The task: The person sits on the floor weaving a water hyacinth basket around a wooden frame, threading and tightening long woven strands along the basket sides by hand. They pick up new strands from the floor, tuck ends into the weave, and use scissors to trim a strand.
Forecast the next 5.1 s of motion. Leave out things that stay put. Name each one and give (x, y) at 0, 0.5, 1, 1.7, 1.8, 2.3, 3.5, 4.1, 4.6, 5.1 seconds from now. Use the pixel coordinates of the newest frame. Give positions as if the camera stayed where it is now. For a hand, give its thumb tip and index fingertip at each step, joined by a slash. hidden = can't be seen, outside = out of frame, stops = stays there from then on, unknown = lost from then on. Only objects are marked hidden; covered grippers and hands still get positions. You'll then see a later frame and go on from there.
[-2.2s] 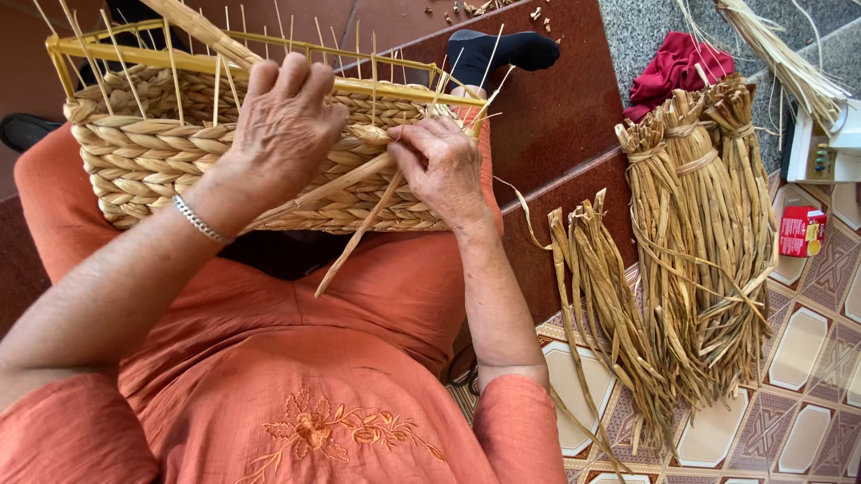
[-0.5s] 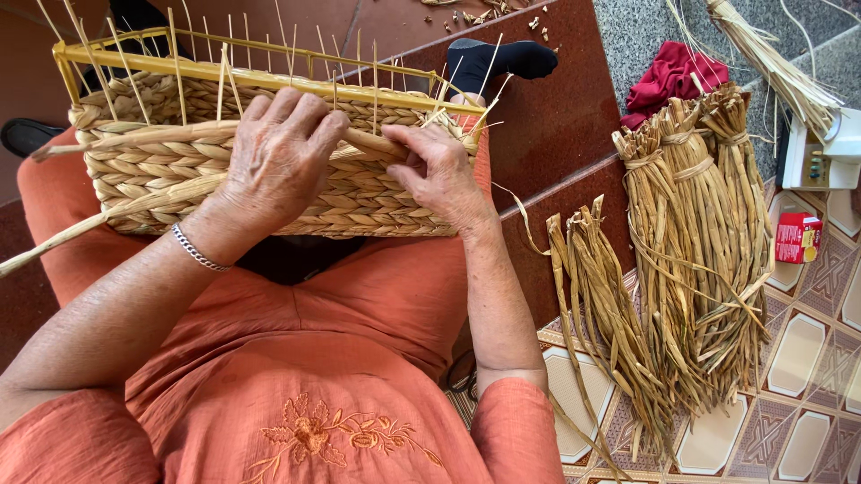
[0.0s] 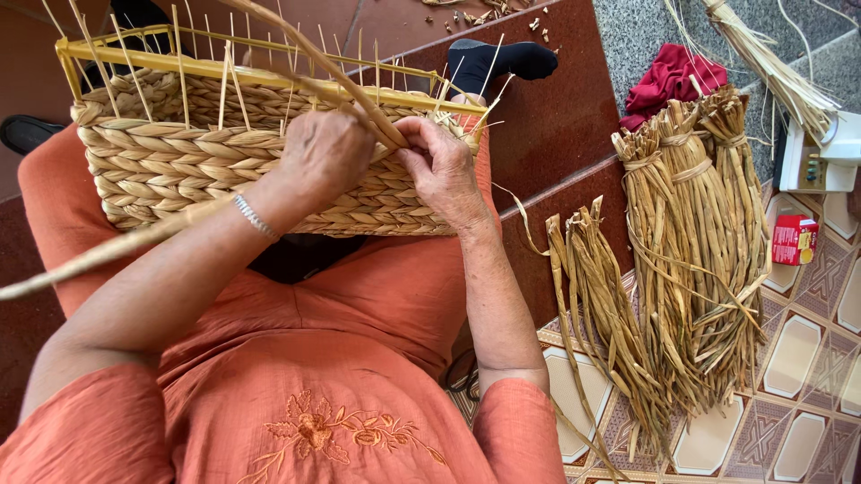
long water hyacinth strand: (128, 242) (374, 198) (277, 255) (264, 269) (250, 278) (346, 186) hidden (129, 124) (108, 124) (297, 165)
short water hyacinth strand: (323, 60) (265, 105) (202, 113) (188, 196) (258, 152) (193, 168) hidden (291, 181) (283, 175) (287, 188)
left hand: (362, 133)/(353, 135) (387, 177)/(387, 166) (335, 163)/(333, 120) (318, 157)/(309, 153) (269, 148)/(250, 135) (311, 216)/(323, 181) unknown
right hand: (397, 152)/(394, 130) (399, 139)/(398, 134) (388, 152)/(381, 140) (390, 130)/(391, 131) (384, 128)/(389, 126) (374, 127)/(367, 125) unknown

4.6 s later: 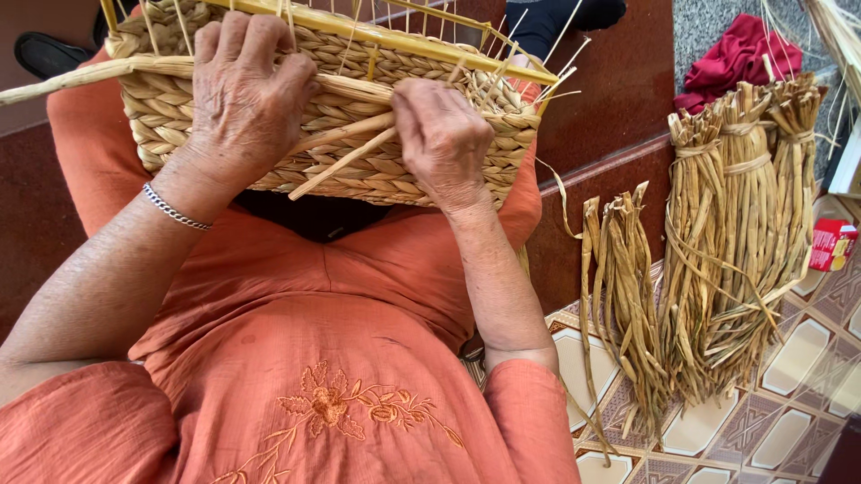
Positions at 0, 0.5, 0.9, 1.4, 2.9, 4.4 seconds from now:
long water hyacinth strand: (141, 65) (336, 125) (161, 93) (119, 120) (100, 131) (140, 159)
short water hyacinth strand: (323, 137) (323, 150) (213, 187) (206, 98) (208, 19) (257, 18)
left hand: (311, 82)/(303, 73) (314, 129)/(290, 132) (353, 160)/(323, 129) (329, 118)/(337, 110) (305, 87)/(295, 76) (377, 111)/(376, 93)
right hand: (396, 91)/(402, 89) (412, 76)/(424, 89) (409, 76)/(427, 68) (397, 116)/(393, 82) (385, 105)/(386, 82) (394, 105)/(386, 92)

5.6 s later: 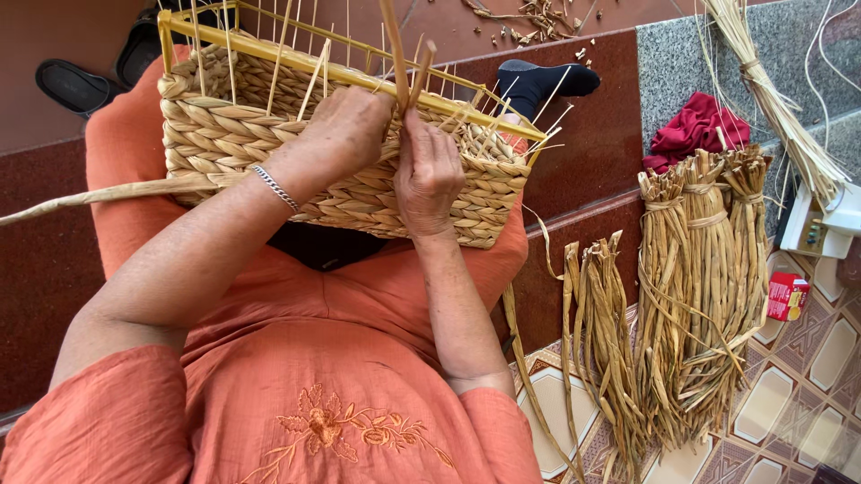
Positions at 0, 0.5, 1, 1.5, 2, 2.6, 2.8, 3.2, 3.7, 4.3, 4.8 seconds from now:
long water hyacinth strand: (134, 191) (134, 222) (151, 219) (168, 204) (168, 204) (168, 204) (106, 213) (132, 201) (146, 67) (347, 48) (391, 25)
short water hyacinth strand: (396, 54) (456, 80) (340, 113) (349, 131) (308, 83) (202, 116) (207, 124) (255, 111) (222, 107) (237, 109) (237, 132)
left hand: (381, 126)/(386, 115) (389, 126)/(385, 120) (350, 106)/(358, 78) (358, 137)/(354, 127) (295, 82)/(302, 105) (264, 95)/(247, 67) (192, 77)/(183, 67) (311, 201)/(300, 163) (322, 156)/(328, 148) (341, 130)/(347, 126) (368, 129)/(357, 128)
right hand: (403, 127)/(412, 104) (376, 133)/(388, 129) (398, 143)/(398, 116) (509, 163)/(539, 148) (502, 161)/(522, 150) (434, 159)/(441, 143) (400, 146)/(405, 124) (398, 142)/(398, 114) (374, 138)/(372, 125) (386, 133)/(384, 120) (391, 140)/(387, 124)

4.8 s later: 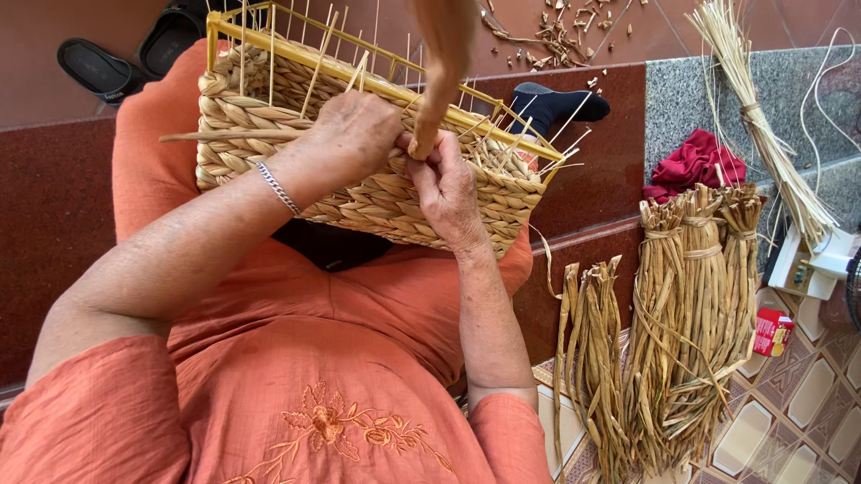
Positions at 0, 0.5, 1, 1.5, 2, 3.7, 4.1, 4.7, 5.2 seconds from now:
woven water hyacinth basket with yellow frame: (370, 155) (370, 154) (375, 158) (368, 155) (370, 161) (380, 136) (382, 128) (419, 111) (418, 138)
long water hyacinth strand: (444, 60) (282, 71) (149, 69) (214, 120) (252, 134) hidden hidden hidden (292, 125)
short water hyacinth strand: (262, 134) (277, 167) (312, 161) (289, 165) (289, 165) (289, 165) (289, 165) (289, 165) (324, 159)
left hand: (389, 142)/(379, 140) (384, 164)/(391, 152) (291, 117)/(292, 108) (266, 132)/(208, 116) (251, 124)/(213, 100) unknown
right hand: (412, 155)/(410, 140) (399, 139)/(397, 124) (386, 141)/(388, 135) (435, 147)/(444, 132) (530, 193)/(539, 176) (455, 158)/(460, 159) (455, 142)/(459, 150) (462, 151)/(467, 165) (424, 148)/(407, 124)

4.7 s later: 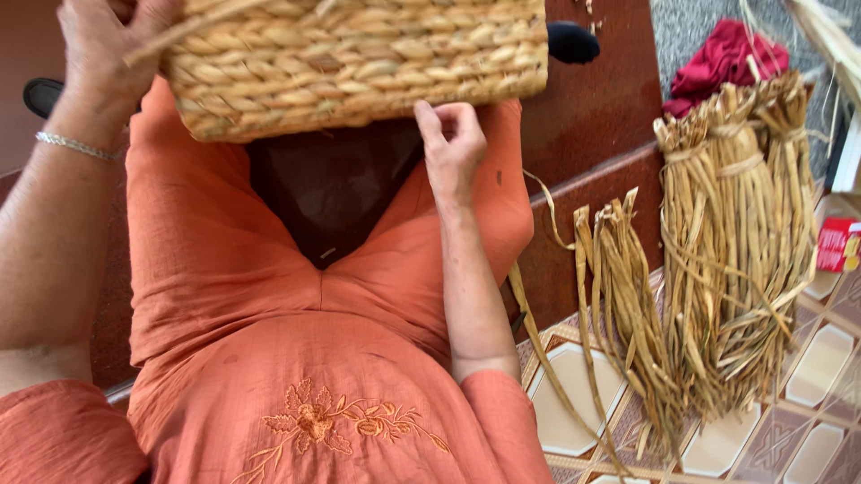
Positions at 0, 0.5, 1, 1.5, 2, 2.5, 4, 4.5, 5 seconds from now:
woven water hyacinth basket with yellow frame: (357, 54) (360, 86) (360, 86) (361, 78) (356, 77) (359, 85) hidden (361, 97) (360, 75)
long water hyacinth strand: hidden (221, 103) (175, 120) (123, 222) (291, 147) (272, 166) (246, 188) (246, 188) (235, 172)
short water hyacinth strand: (188, 27) (265, 130) (255, 15) (286, 38) (288, 75) (270, 110) (331, 66) (331, 66) (272, 86)
long water hyacinth strand: hidden hidden hidden hidden hidden hidden (617, 298) (357, 182) outside
left hand: outside (208, 90)/(168, 77) (194, 122)/(156, 89) (336, 57)/(315, 57) (280, 80)/(280, 51) (248, 120)/(232, 122) unknown
right hand: (420, 92)/(431, 108) (369, 96)/(337, 69) (338, 64)/(341, 57) (348, 58)/(343, 47) (330, 66)/(326, 57) (329, 53)/(332, 33) (607, 255)/(614, 257) (388, 191)/(394, 184) (340, 57)/(339, 25)

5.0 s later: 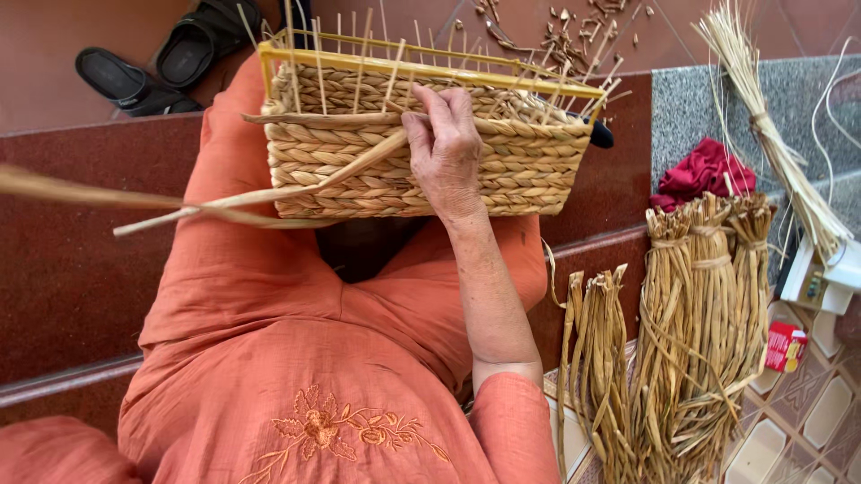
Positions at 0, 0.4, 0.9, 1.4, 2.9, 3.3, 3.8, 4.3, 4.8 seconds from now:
long water hyacinth strand: (282, 192) (291, 197) (391, 144) (378, 149) (216, 34) (191, 89) (161, 140) (167, 109) (121, 84)
short water hyacinth strand: (323, 118) (342, 123) (282, 125) hidden hidden hidden hidden hidden hidden
long water hyacinth strand: (148, 200) (114, 148) (195, 156) (200, 162) (194, 154) (182, 150) (157, 116) (186, 151) (146, 80)
left hand: (110, 31)/outside (297, 91)/(292, 75) (396, 120)/(388, 101) (354, 173)/(361, 130) (391, 99)/(371, 95) (364, 154)/(377, 131) (289, 137)/(274, 133) (313, 168)/(305, 144) (304, 115)/(316, 107)
right hand: (408, 118)/(415, 93) (410, 119)/(412, 113) (411, 135)/(413, 130) (407, 92)/(411, 84) (405, 114)/(401, 103) (384, 113)/(378, 105) (380, 95)/(389, 98) (375, 93)/(364, 84) (369, 115)/(364, 96)

